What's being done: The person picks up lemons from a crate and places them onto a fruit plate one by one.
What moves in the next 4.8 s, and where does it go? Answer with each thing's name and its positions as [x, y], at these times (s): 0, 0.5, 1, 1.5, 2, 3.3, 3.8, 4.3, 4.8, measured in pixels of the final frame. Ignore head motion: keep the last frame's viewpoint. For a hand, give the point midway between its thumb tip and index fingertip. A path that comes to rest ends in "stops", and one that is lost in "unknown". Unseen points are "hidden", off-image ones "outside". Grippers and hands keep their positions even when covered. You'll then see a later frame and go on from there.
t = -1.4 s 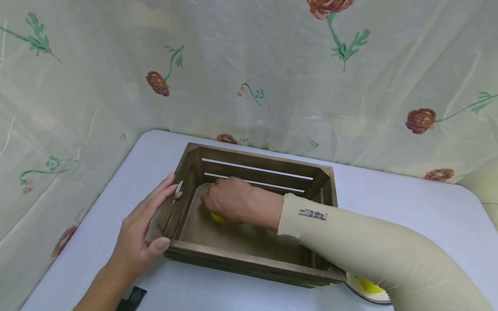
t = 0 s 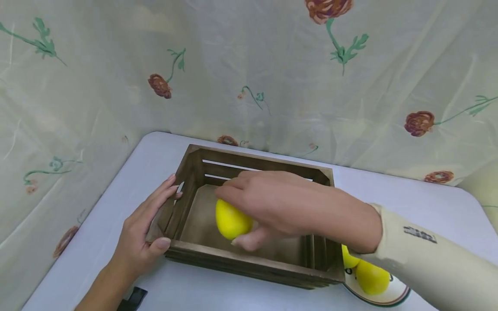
yellow lemon: [233, 218] [293, 248] [378, 265] [419, 284] [415, 293] [402, 289] stops
right hand: [238, 216] [287, 245] [360, 259] [403, 272] [401, 282] [392, 278] [390, 275] [393, 273] [409, 269]

